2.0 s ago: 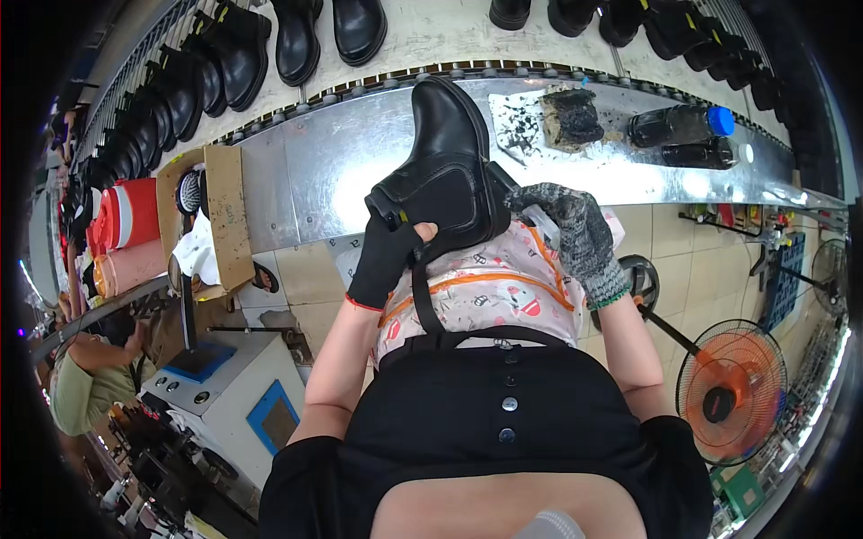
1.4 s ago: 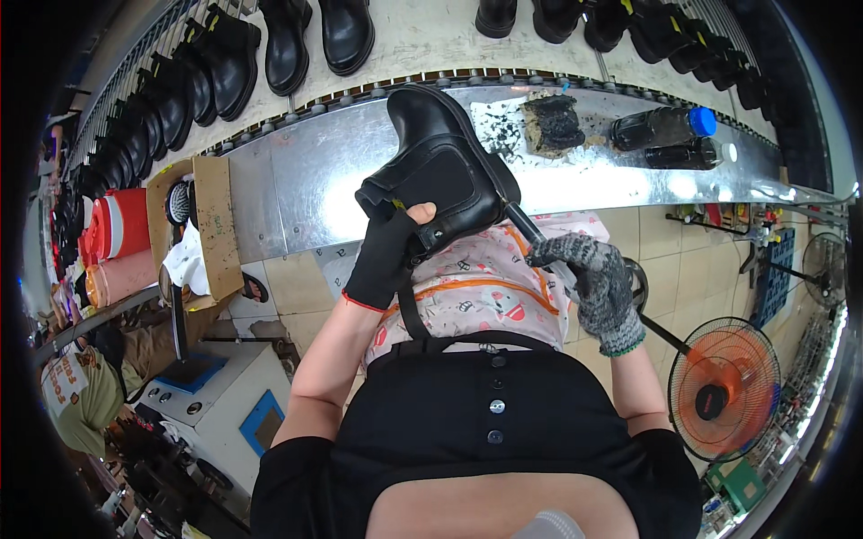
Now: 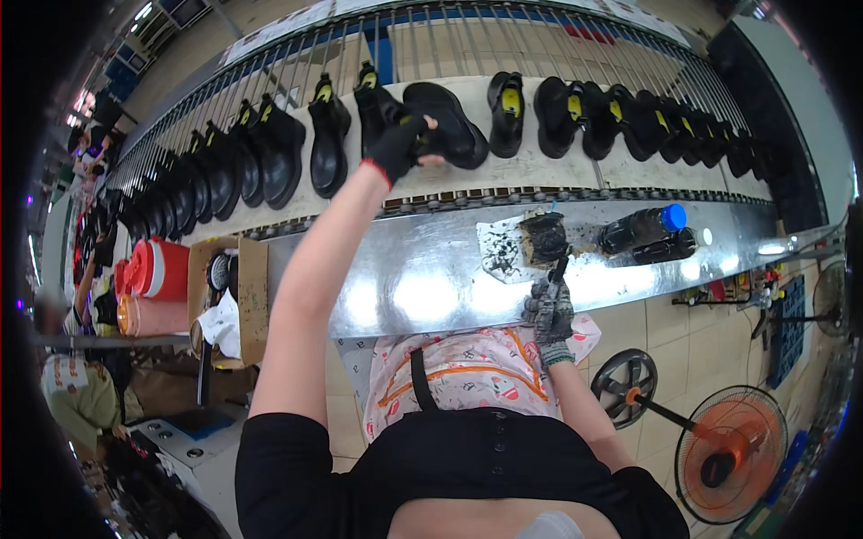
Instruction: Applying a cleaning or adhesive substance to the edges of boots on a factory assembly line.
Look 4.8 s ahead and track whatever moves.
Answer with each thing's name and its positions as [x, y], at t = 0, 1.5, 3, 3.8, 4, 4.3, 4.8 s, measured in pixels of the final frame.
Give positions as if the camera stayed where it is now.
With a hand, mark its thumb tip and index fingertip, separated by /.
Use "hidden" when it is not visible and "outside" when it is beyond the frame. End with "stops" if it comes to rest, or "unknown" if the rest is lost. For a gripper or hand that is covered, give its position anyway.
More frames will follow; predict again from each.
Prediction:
black ankle boot: [376, 108] [375, 225] [364, 278] [393, 284] [395, 285] [397, 285] [374, 267]
thin applicator brush: [558, 269] [557, 273] [554, 281] [477, 269] [476, 270] [473, 269] [452, 266]
left hand: [431, 120]/[436, 120] [393, 239]/[364, 224] [306, 243]/[360, 275] [364, 264]/[389, 296] [364, 267]/[391, 296] [365, 268]/[390, 298] [315, 222]/[356, 265]
right hand: [555, 285]/[546, 281] [540, 291]/[544, 279] [551, 307]/[553, 296] [499, 358]/[489, 297] [501, 358]/[488, 299] [500, 352]/[486, 296] [484, 321]/[471, 295]

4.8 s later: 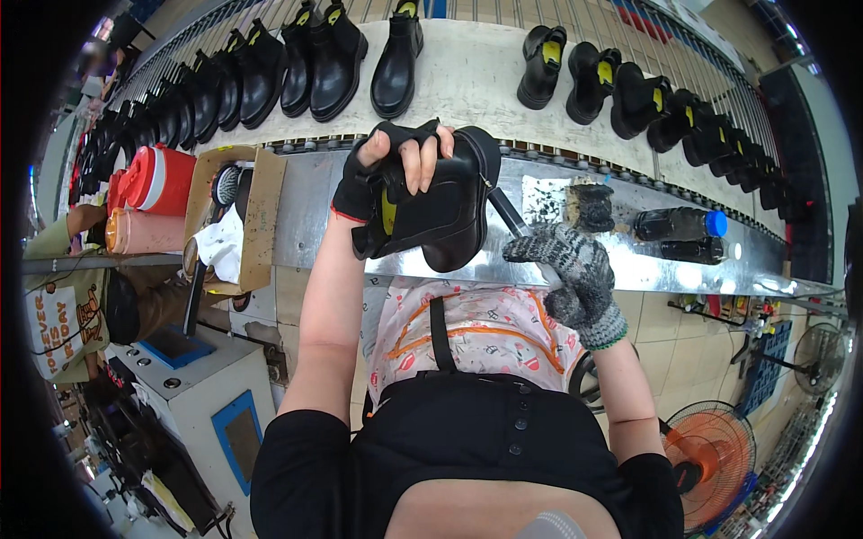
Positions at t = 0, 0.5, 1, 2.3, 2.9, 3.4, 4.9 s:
black ankle boot: [438, 199] [409, 176] [401, 171] [441, 194] [466, 218] [465, 226] [473, 188]
thin applicator brush: [510, 216] [480, 217] [490, 235] [538, 231] [525, 234] [520, 265] [596, 247]
left hand: [376, 134]/[407, 194] [328, 95]/[358, 144] [317, 95]/[354, 121] [410, 173]/[364, 159] [444, 252]/[404, 226] [435, 294]/[425, 251] [444, 226]/[456, 204]
right hand: [533, 281]/[522, 251] [510, 251]/[488, 239] [506, 246]/[494, 249] [565, 227]/[538, 232] [545, 244]/[522, 239] [532, 267]/[517, 264] [576, 273]/[603, 251]

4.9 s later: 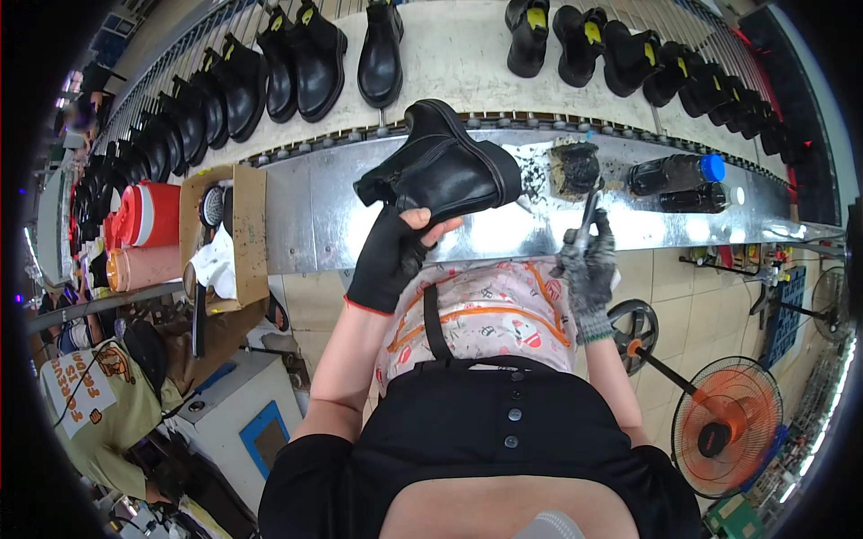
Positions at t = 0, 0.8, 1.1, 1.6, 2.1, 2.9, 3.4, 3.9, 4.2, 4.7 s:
black ankle boot: [441, 168] [485, 36] stops
black ankle boot: [380, 54] [380, 54] [384, 45] [393, 108] [413, 188] [413, 191] [430, 193] [432, 195] [431, 194] [408, 180]
thin applicator brush: [589, 212] [577, 229] [577, 230] [580, 219] [595, 235] [594, 218] [531, 189] [522, 190] [520, 187] [487, 181]
left hand: [420, 212]/[432, 187] [464, 46]/[417, 17] [404, 69]/[372, 52] [410, 143]/[379, 121] [373, 142]/[385, 129] [336, 117]/[389, 185] [371, 110]/[409, 191] [371, 112]/[413, 195] [369, 117]/[413, 194] [326, 104]/[373, 166]
right hand: [571, 241]/[598, 215] [563, 237]/[563, 226] [559, 240]/[564, 227] [559, 233]/[570, 218] [580, 249]/[600, 229] [582, 246]/[587, 236] [554, 256]/[543, 218] [534, 270]/[527, 218] [535, 267]/[527, 215] [515, 245]/[491, 211]

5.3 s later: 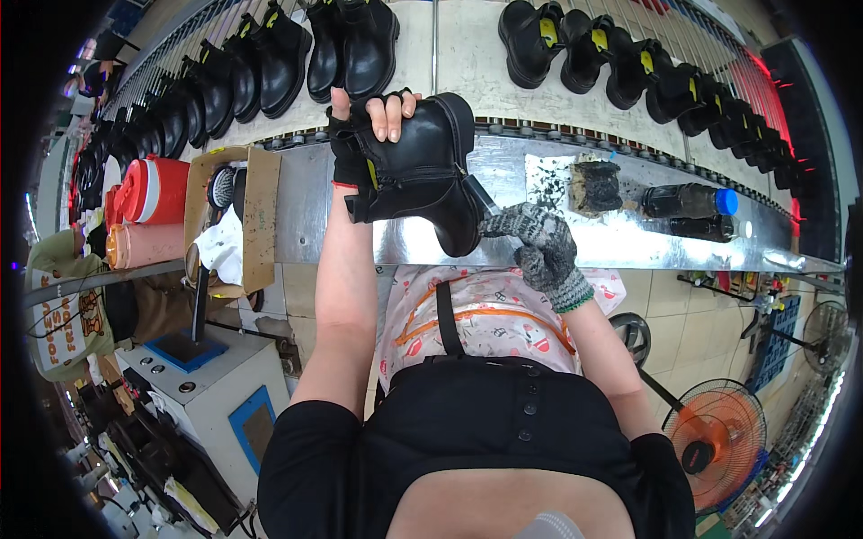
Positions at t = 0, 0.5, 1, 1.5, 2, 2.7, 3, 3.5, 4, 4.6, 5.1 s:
black ankle boot: [422, 168] [422, 163] [444, 153] [401, 166] [397, 167] [399, 165] [399, 166] [401, 163] [402, 163] [422, 159] [433, 170]
thin applicator brush: [485, 201] [502, 225] [526, 241] [591, 248] [602, 235] [601, 231] [585, 229] [509, 223] [508, 220] [524, 235] [538, 226]
left hand: [330, 89]/[371, 141] [336, 77]/[380, 119] [374, 69]/[421, 81] [286, 140]/[335, 145] [279, 140]/[328, 146] [286, 124]/[331, 136] [287, 124]/[332, 136] [290, 120]/[334, 131] [291, 115]/[337, 129] [317, 95]/[358, 100] [385, 136]/[345, 120]
right hand: [509, 250]/[488, 227] [531, 256]/[513, 250] [555, 239]/[536, 237] [588, 267]/[602, 242] [597, 260]/[617, 234] [594, 263]/[595, 247] [585, 261]/[583, 243] [521, 266]/[512, 243] [527, 254]/[515, 241] [535, 241]/[520, 240] [572, 221]/[535, 229]

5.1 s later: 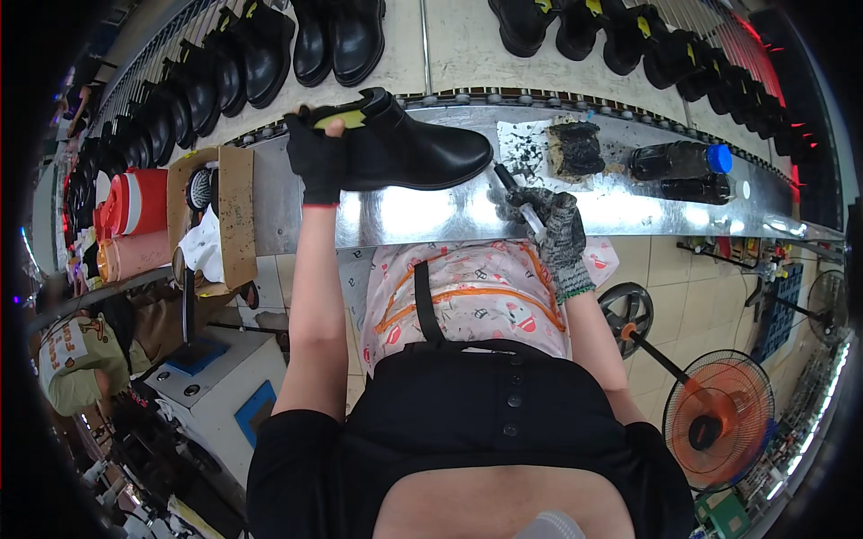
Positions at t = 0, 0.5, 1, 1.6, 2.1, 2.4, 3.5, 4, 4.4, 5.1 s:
black ankle boot: [402, 146] [444, 182] [460, 185] [464, 175] [455, 162] [411, 173] [484, 165] [483, 162] [479, 164] [476, 167]
thin applicator brush: [518, 197] [523, 193] [531, 223] [550, 247] [607, 209] [588, 191] [564, 108] [562, 105] [559, 110] [549, 108]
white cloth: [202, 247] [202, 247] [202, 247] [202, 247] [202, 247] [202, 247] [218, 238] [200, 179] [418, 68] [437, 77]
left hand: [348, 117]/[309, 106] [427, 218]/[368, 179] [458, 238]/[438, 193] [443, 207]/[444, 191] [418, 187]/[436, 185] [405, 207]/[393, 176] [206, 234]/[190, 238] [215, 174]/[206, 181] [419, 88]/[414, 77] [416, 89]/[428, 79]
right hand: [553, 189]/[516, 199] [534, 200]/[520, 197] [546, 238]/[533, 226] [576, 296]/[555, 279] [609, 234]/[616, 200] [563, 221]/[566, 194] [541, 152]/[545, 129] [543, 153]/[543, 129] [537, 156]/[539, 133] [530, 156]/[533, 130]

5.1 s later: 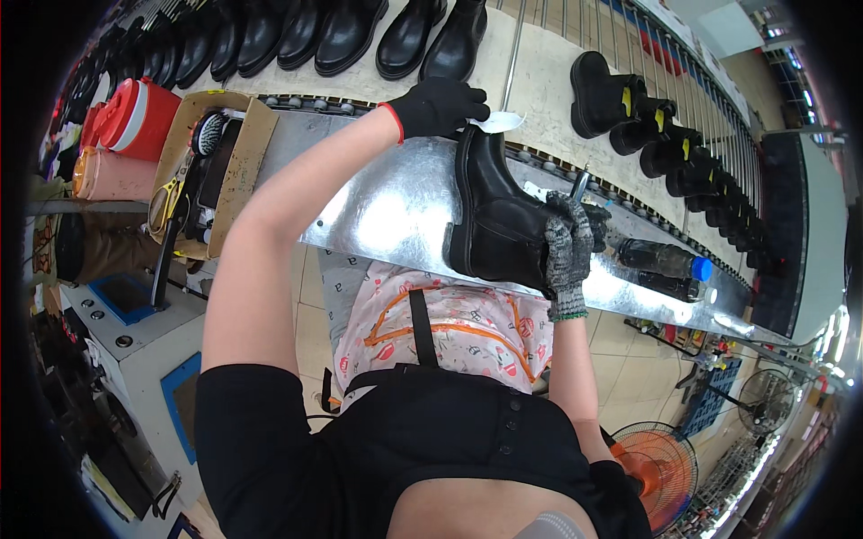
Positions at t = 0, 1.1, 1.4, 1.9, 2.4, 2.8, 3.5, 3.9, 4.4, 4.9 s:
black ankle boot: [498, 216] [502, 213] [502, 213] [504, 212] [503, 216] [500, 216] [512, 205] [495, 210] [503, 214] [503, 217]
white cloth: [498, 123] [219, 129] [162, 233] [202, 211] [209, 199] [209, 199] [209, 199] [214, 158] [209, 135] [400, 134]
left hand: [464, 121]/[479, 117] [182, 145]/[183, 136] [204, 194]/[207, 194] [212, 136]/[203, 135] [475, 164]/[472, 132] [476, 170]/[475, 140] [495, 244]/[486, 212] [208, 174]/[197, 160] [197, 131]/[186, 124] [378, 98]/[376, 95]

